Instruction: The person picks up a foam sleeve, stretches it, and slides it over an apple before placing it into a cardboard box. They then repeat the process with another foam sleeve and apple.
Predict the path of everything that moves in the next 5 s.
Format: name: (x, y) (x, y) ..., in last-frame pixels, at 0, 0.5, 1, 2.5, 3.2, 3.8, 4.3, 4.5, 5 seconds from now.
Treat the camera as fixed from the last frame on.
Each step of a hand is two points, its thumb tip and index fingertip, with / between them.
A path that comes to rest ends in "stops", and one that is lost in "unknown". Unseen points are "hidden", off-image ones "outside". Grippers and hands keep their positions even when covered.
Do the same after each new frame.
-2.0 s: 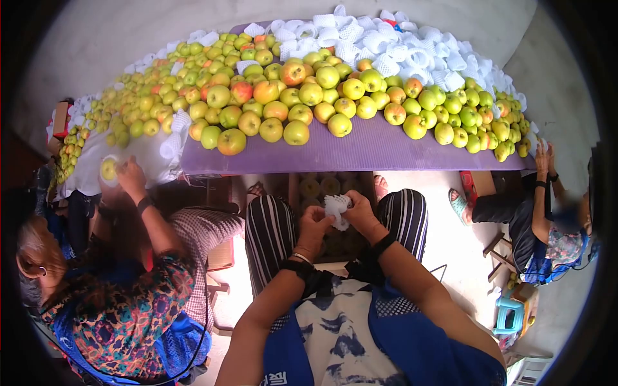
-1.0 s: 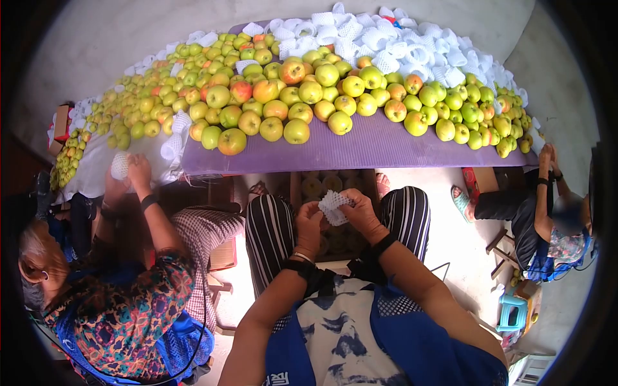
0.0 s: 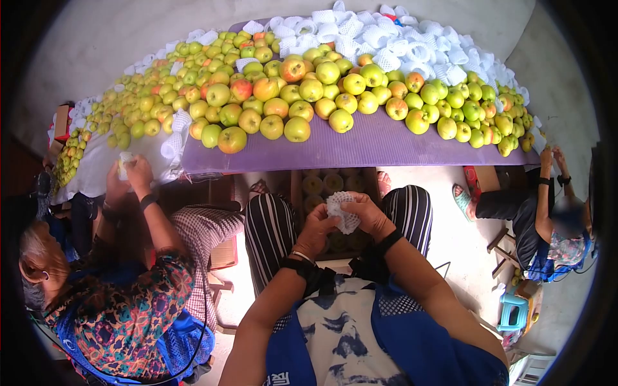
white foam net sleeve: (343, 211) (338, 207) (335, 213) (320, 216) hidden hidden hidden hidden hidden
left hand: (337, 217)/(336, 206) (325, 213)/(317, 217) (326, 204)/(339, 209) (317, 203)/(319, 198) (313, 200)/(319, 218) (324, 213)/(322, 226) (177, 121)/(180, 106) (161, 113)/(164, 110) (328, 212)/(321, 228)
right hand: (344, 205)/(335, 199) (350, 201)/(347, 190) (344, 207)/(337, 198) (327, 239)/(325, 236) (315, 239)/(320, 231) (311, 229)/(312, 229) (318, 229)/(319, 231) (321, 227)/(325, 229) (339, 220)/(338, 229)

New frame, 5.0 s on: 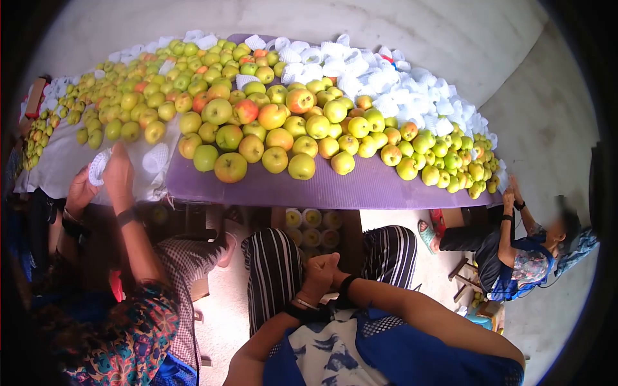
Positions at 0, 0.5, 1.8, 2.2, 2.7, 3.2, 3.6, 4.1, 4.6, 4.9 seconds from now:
left hand: (336, 253)/(327, 269) (331, 250)/(327, 268) (307, 246)/(316, 244) (323, 265)/(327, 260) (333, 267)/(332, 260) (318, 255)/(317, 255) (305, 248)/(304, 249) (308, 247)/(309, 249) stops
right hand: (337, 259)/(336, 267) (313, 255)/(314, 262) (316, 267)/(319, 264) (318, 270)/(322, 266) (318, 271)/(321, 267) (317, 271)/(319, 262) (368, 226)/(373, 217) (419, 162)/(425, 155) (413, 164)/(413, 162) (414, 163)/(415, 161)

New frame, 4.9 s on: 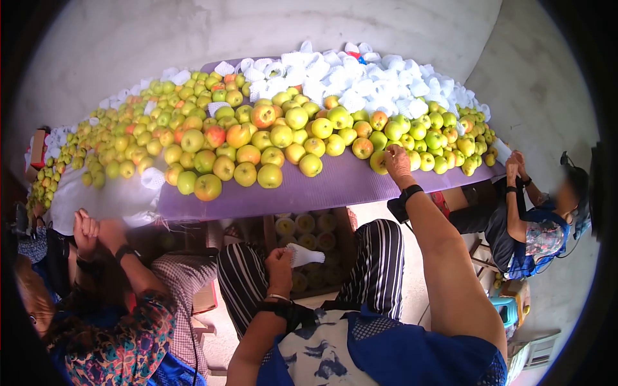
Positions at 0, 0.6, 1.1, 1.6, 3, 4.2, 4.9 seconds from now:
white foam net sleeve: (304, 255) (301, 255) (293, 252) (292, 250) (303, 246) (307, 250) (306, 251)
green apple: (380, 161) (375, 172) (349, 210) (317, 246) (312, 248) stops
left hand: (289, 249)/(290, 251) (287, 249)/(288, 250) (288, 250)/(285, 251) (291, 250)/(286, 251) (304, 258)/(300, 258) (302, 254)/(295, 247) (308, 256)/(296, 247)
right hand: (386, 151)/(388, 149) (371, 177)/(375, 163) (353, 217)/(342, 204) (323, 250)/(311, 238) (309, 261)/(313, 234) (324, 243)/(323, 239) (308, 267)/(308, 235)

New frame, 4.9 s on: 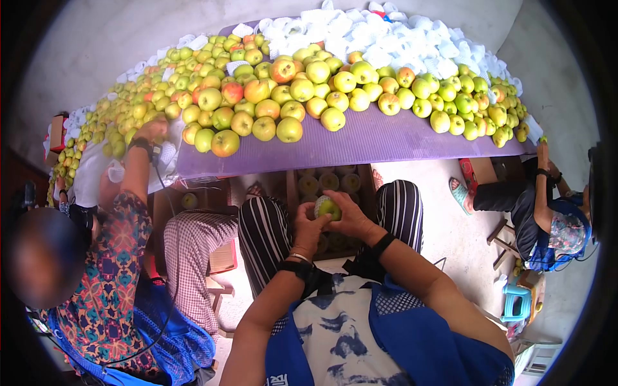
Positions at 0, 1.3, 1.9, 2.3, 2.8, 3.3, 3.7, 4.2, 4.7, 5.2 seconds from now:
white foam net sleeve: (324, 209) (323, 205) (320, 206) (322, 202) (326, 206) (328, 206) (334, 207) (322, 202) (320, 197) (321, 206)
left hand: (327, 215)/(315, 205) (319, 210)/(312, 201) (315, 210)/(309, 203) (316, 207)/(313, 200) (315, 208)/(316, 202) (320, 210)/(317, 202) (326, 210)/(320, 199) (315, 208)/(311, 199) (305, 203)/(315, 193) (308, 208)/(313, 192)
right hand: (325, 226)/(328, 192) (331, 213)/(335, 188) (336, 210)/(334, 196) (340, 203)/(341, 190) (345, 192)/(347, 192) (342, 194)/(340, 192) (338, 197)/(337, 192) (327, 213)/(322, 207) (326, 223)/(322, 217) (340, 201)/(342, 186)

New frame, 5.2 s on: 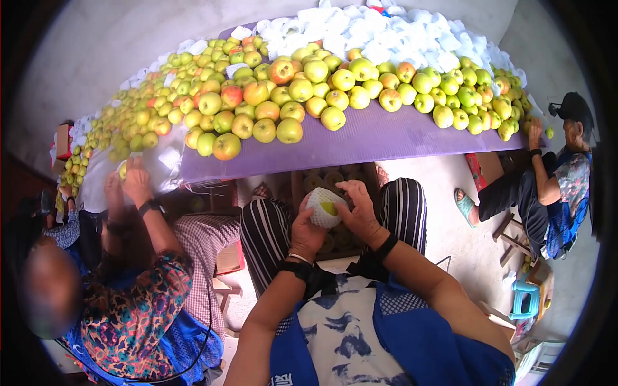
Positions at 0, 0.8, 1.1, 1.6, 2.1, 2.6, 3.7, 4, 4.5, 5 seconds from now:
white foam net sleeve: (323, 207) (334, 219) (327, 215) (329, 217) (327, 223) (327, 213) hidden hidden hidden hidden
green apple: (324, 208) (335, 220) (327, 215) (329, 217) (327, 222) (332, 211) hidden hidden hidden hidden
left hand: (310, 209)/(315, 193) (317, 207)/(330, 200) (306, 203)/(323, 197) (310, 204)/(330, 200) (309, 206)/(332, 203) (291, 205)/(317, 205) (279, 201)/(296, 201) (283, 199)/(300, 201) (287, 198)/(304, 201) unknown
right hand: (341, 202)/(342, 187) (342, 196)/(338, 200) (338, 205)/(336, 206) (343, 195)/(339, 200) (339, 204)/(341, 195) (328, 227)/(324, 198) (339, 224)/(345, 218) (336, 218)/(341, 219) (330, 213)/(335, 212) (330, 217)/(346, 209)

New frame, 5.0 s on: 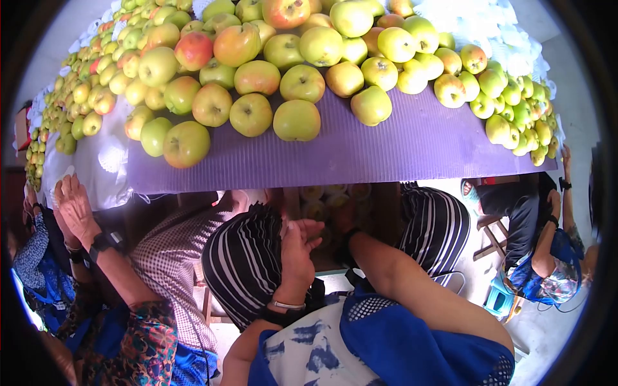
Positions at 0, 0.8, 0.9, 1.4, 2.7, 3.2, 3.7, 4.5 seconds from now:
white foam net sleeve: (440, 16) (440, 16) (440, 16) (440, 16) (392, 182) (344, 232) (344, 237) (354, 243)
right hand: (328, 205)/(346, 195) (334, 203)/(337, 201) (335, 206)/(339, 202) (480, 61)/(475, 57) (415, 188)/(421, 187) (356, 235)/(354, 218) (355, 227)/(346, 224) (362, 232)/(347, 230)

